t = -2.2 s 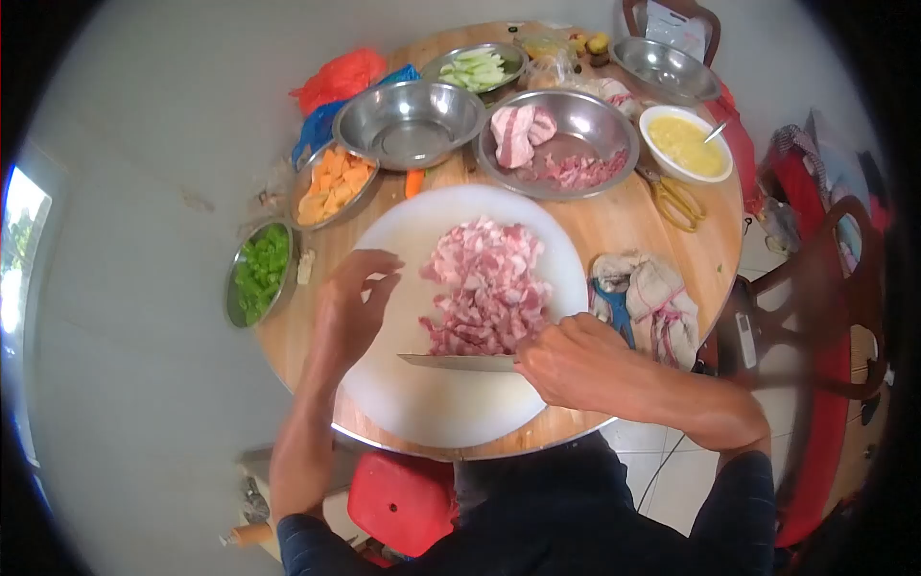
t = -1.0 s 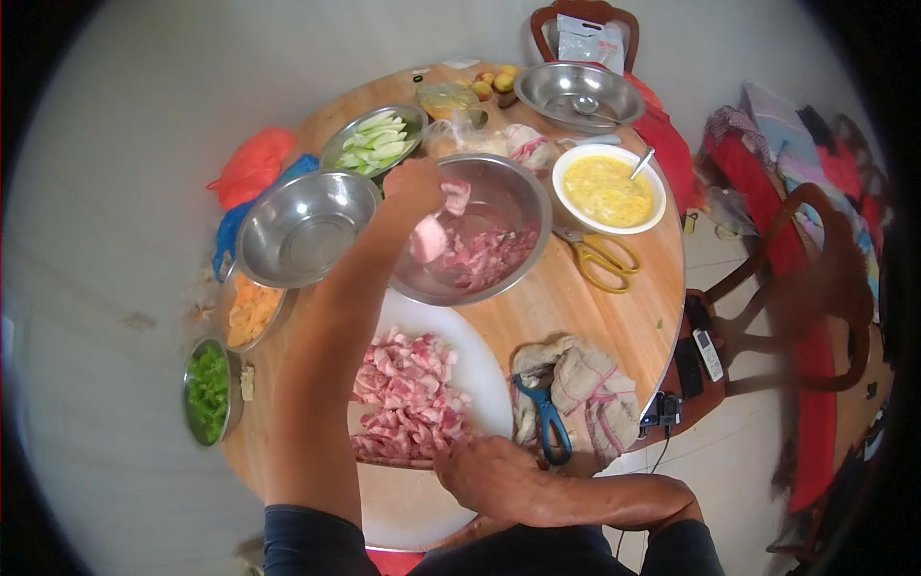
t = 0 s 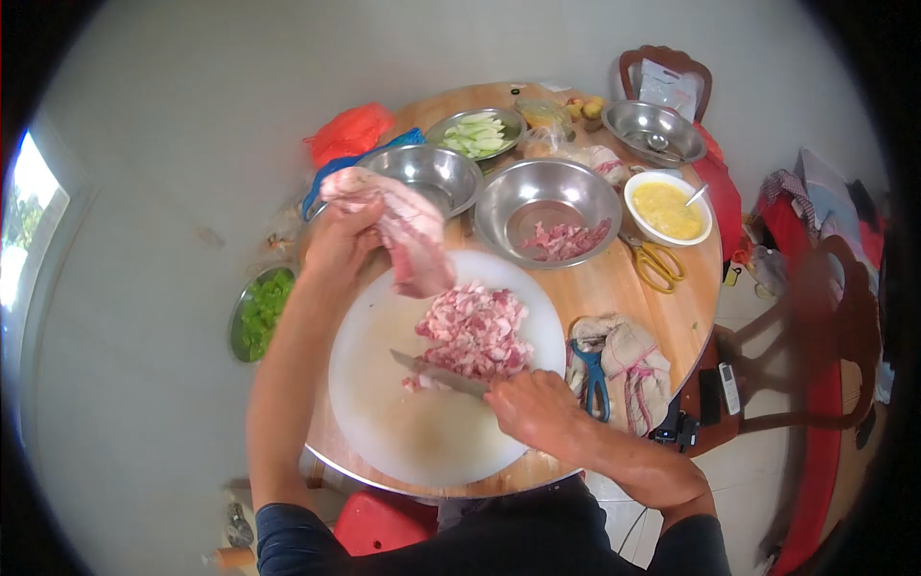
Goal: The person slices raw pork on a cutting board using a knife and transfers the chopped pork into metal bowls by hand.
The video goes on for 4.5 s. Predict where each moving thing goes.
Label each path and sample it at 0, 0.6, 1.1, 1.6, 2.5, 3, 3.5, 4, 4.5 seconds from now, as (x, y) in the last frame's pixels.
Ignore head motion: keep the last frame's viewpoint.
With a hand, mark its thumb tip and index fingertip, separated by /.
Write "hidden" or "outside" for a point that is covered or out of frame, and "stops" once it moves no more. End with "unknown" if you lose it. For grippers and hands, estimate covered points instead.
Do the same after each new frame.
cleaver with red handle: (458, 380) (430, 406) (454, 355) (501, 397) (527, 356) (580, 226) (550, 202) (565, 197) (608, 268)
strip of raw pork belly: (400, 223) (304, 359) (377, 387) (402, 407) (398, 398) stops
few lean pork slices: hidden hidden hidden (506, 393) (503, 392) (570, 239) (560, 246) (576, 246) (576, 246)
left hand: (380, 202)/(382, 190) (291, 347)/(279, 336) (365, 399)/(362, 384) (386, 393)/(389, 377) (475, 372)/(489, 363) (450, 339)/(457, 337) (448, 338)/(459, 330) (448, 336)/(454, 322) (435, 356)/(441, 294)
right hand: (489, 401)/(507, 400) (479, 430)/(488, 429) (493, 378)/(508, 375) (562, 396)/(568, 386) (573, 355)/(577, 352) (636, 219)/(633, 206) (562, 204)/(566, 207) (581, 192)/(584, 195) (655, 283)/(665, 281)

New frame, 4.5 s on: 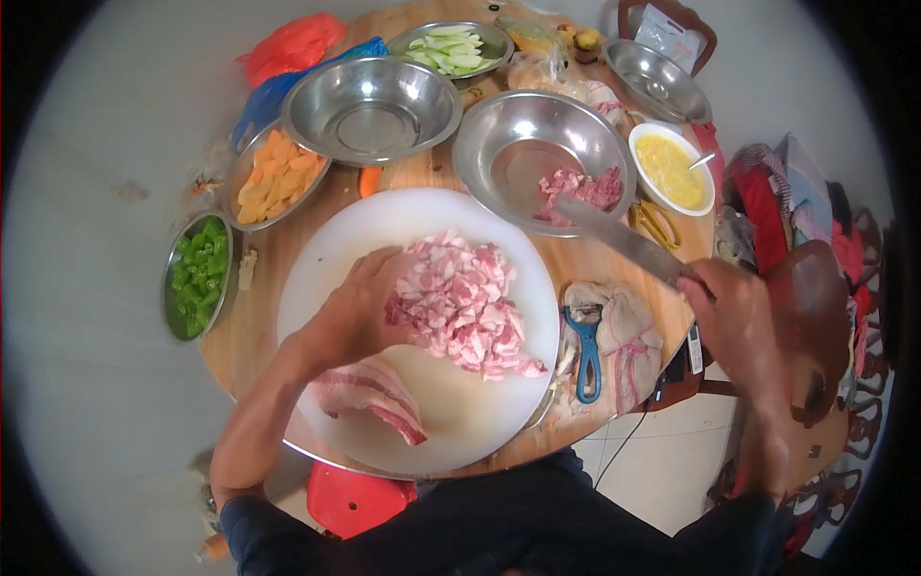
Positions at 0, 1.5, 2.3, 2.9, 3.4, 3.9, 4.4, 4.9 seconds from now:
cleaver with red handle: (633, 248) (525, 310) (524, 314) (524, 311) (525, 308) (528, 309) (515, 309) (500, 311)
large steel bowl: (371, 111) (371, 111) (373, 106) (368, 119) (366, 132) stops
pile of chopped fatty pork: (458, 302) (473, 312) (454, 304) (454, 304) (454, 304) (454, 304) (471, 311) (473, 313)
left hand: (410, 332)/(416, 256) (432, 328)/(474, 247) (370, 138)/(375, 163) (354, 181)/(365, 175) (334, 175)/(348, 187) (361, 183)/(354, 198) (445, 354)/(475, 238) (435, 315)/(470, 243)
right hand: (688, 281)/(695, 278) (517, 357)/(524, 366) (516, 365)/(533, 367) (516, 366)/(530, 368) (521, 359)/(527, 365) (528, 350)/(528, 356) (518, 345)/(517, 347) (507, 345)/(496, 340)

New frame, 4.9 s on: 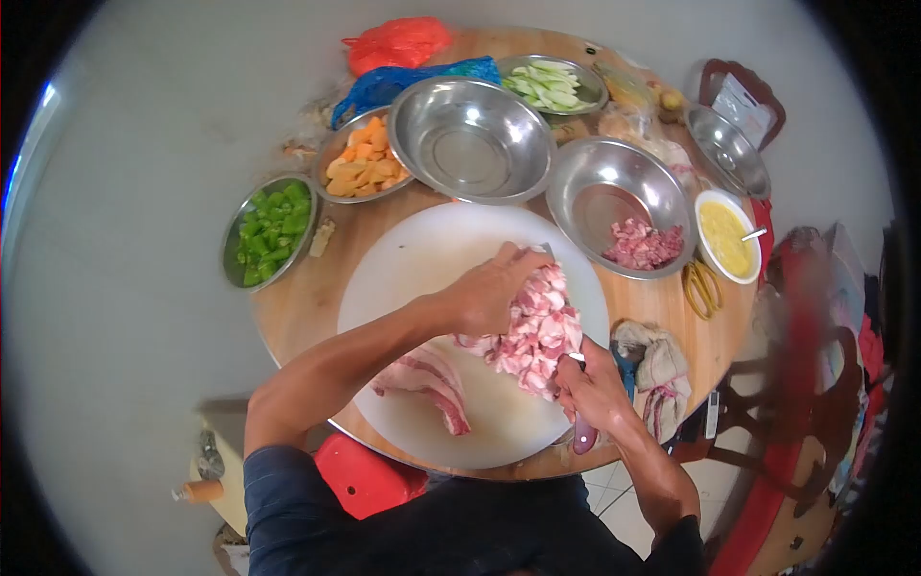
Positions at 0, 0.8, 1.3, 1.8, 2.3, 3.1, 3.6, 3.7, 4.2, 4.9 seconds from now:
cleaver with red handle: (561, 328) (586, 174) (528, 139) (575, 189) (577, 327) (560, 365) (543, 329) (550, 309) (524, 145) (604, 179)
pile of chopped fatty pork: (535, 325) (570, 133) (501, 151) (505, 160) stops
smaller batch of chopped fatty pork: hidden (512, 328) (512, 328) (512, 328) (525, 342) (526, 345) (526, 317) (531, 297) (499, 145) hidden
left hand: (501, 320)/(547, 263) (551, 163)/(544, 84) (473, 156)/(485, 127) (471, 218)/(483, 197) (480, 317)/(517, 301) (479, 371)/(523, 293) (498, 346)/(516, 265) (504, 324)/(517, 241) (488, 170)/(489, 131) (497, 237)/(511, 225)
right hand: (561, 359)/(551, 354) (599, 179)/(593, 190) (531, 148)/(542, 145) (610, 224)/(609, 214) (622, 379)/(626, 372) (559, 407)/(559, 411) (541, 368)/(544, 376) (552, 347)/(556, 359) (538, 158)/(547, 163) (621, 225)/(618, 229)

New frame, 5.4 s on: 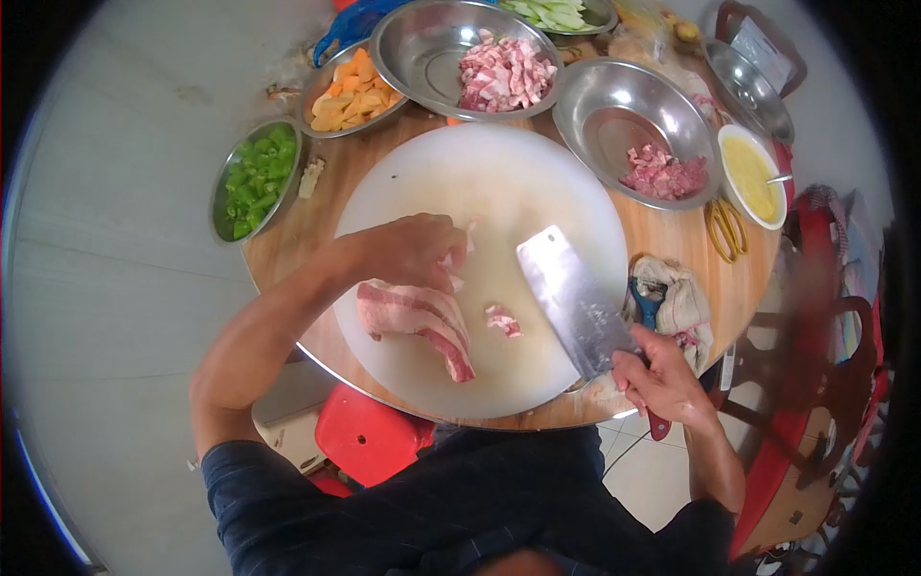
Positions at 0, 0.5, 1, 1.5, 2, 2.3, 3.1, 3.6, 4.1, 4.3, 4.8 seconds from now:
cleaver with red handle: (578, 310) (572, 351) (603, 322) (605, 301) (585, 315) (589, 319) (568, 291) (566, 293) (571, 289) (587, 286) (573, 308)
strip of raw pork belly: (419, 317) (419, 317) (419, 317) (419, 317) (434, 324) (439, 281) (492, 290) (457, 278) (453, 276) (462, 265) (472, 293)
left hand: (449, 291)/(449, 267) (497, 338)/(498, 307) (521, 230)/(513, 222) (449, 257)/(478, 215) (461, 345)/(465, 332) (470, 272)/(459, 252) (521, 391)/(538, 350) (413, 288)/(401, 271) (428, 292)/(425, 253) (466, 293)/(493, 244) (469, 323)/(494, 273)
right hand: (614, 358)/(614, 361) (601, 395)/(608, 403) (620, 371)/(623, 380) (623, 354)/(627, 364) (606, 367)/(603, 372) (611, 375)/(606, 378) (599, 347)/(610, 346) (601, 346)/(612, 341) (604, 343)/(614, 340) (615, 339)/(623, 340) (608, 364)/(620, 364)

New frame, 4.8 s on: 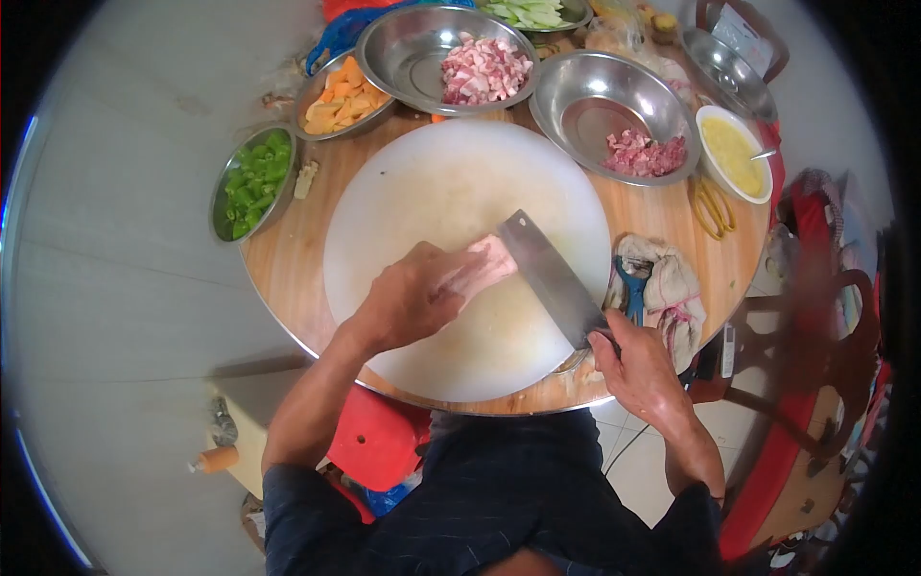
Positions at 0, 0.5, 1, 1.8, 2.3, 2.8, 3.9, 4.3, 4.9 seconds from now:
cleaver with red handle: (555, 284) (559, 266) (533, 255) (521, 257) (503, 241) (511, 252) (524, 273) (490, 226) (533, 227)
strip of raw pork belly: (458, 276) (459, 283) (465, 279) (466, 287) (463, 291) stops
left hand: (455, 303)/(476, 254) (460, 288)/(484, 256) (473, 286)/(504, 263) (485, 281)/(511, 261) (493, 280)/(506, 265) stops
right hand: (594, 337)/(607, 338) (594, 329)/(608, 332) (570, 317)/(584, 316) (569, 331)/(571, 319) (546, 322)/(550, 303) (554, 331)/(560, 313) (569, 359)/(574, 334) (531, 295)/(538, 280) (572, 292)/(580, 285)

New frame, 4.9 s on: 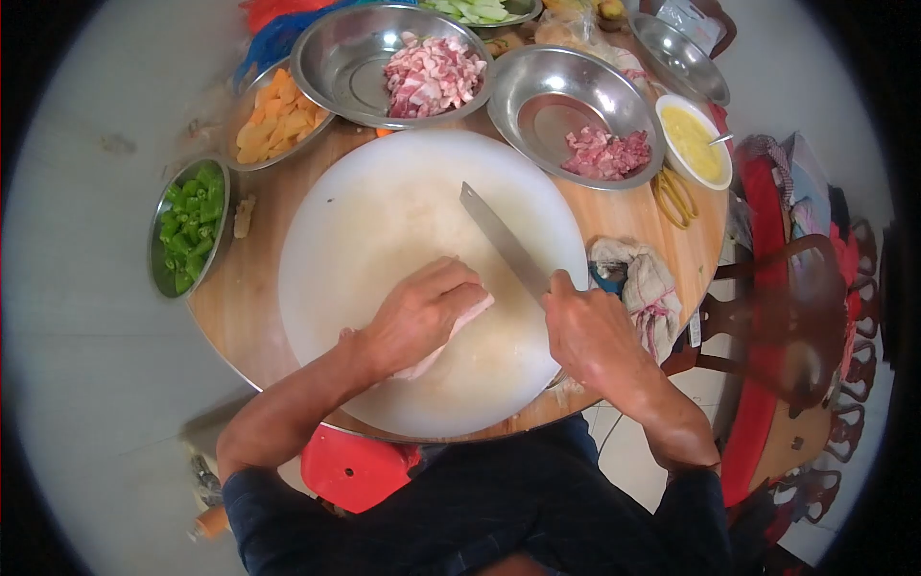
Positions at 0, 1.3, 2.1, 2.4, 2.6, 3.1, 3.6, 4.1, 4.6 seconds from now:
cleaver with red handle: (508, 248) (490, 289) (480, 268) (495, 295) (489, 290) (491, 304) (485, 250) (480, 289) (441, 261)
left hand: (476, 312)/(483, 299) (476, 310)/(480, 300) (469, 313)/(479, 304) (473, 314)/(478, 304) (471, 313)/(476, 305) (471, 314)/(477, 304) (457, 301)/(463, 294) (467, 317)/(471, 307) (455, 316)/(468, 307)
right hand: (557, 311)/(564, 303) (547, 360)/(547, 339) (534, 334)/(539, 321) (548, 362)/(553, 347) (545, 362)/(548, 346) (545, 371)/(549, 347) (531, 310)/(544, 311) (528, 347)/(545, 343) (497, 319)/(502, 305)

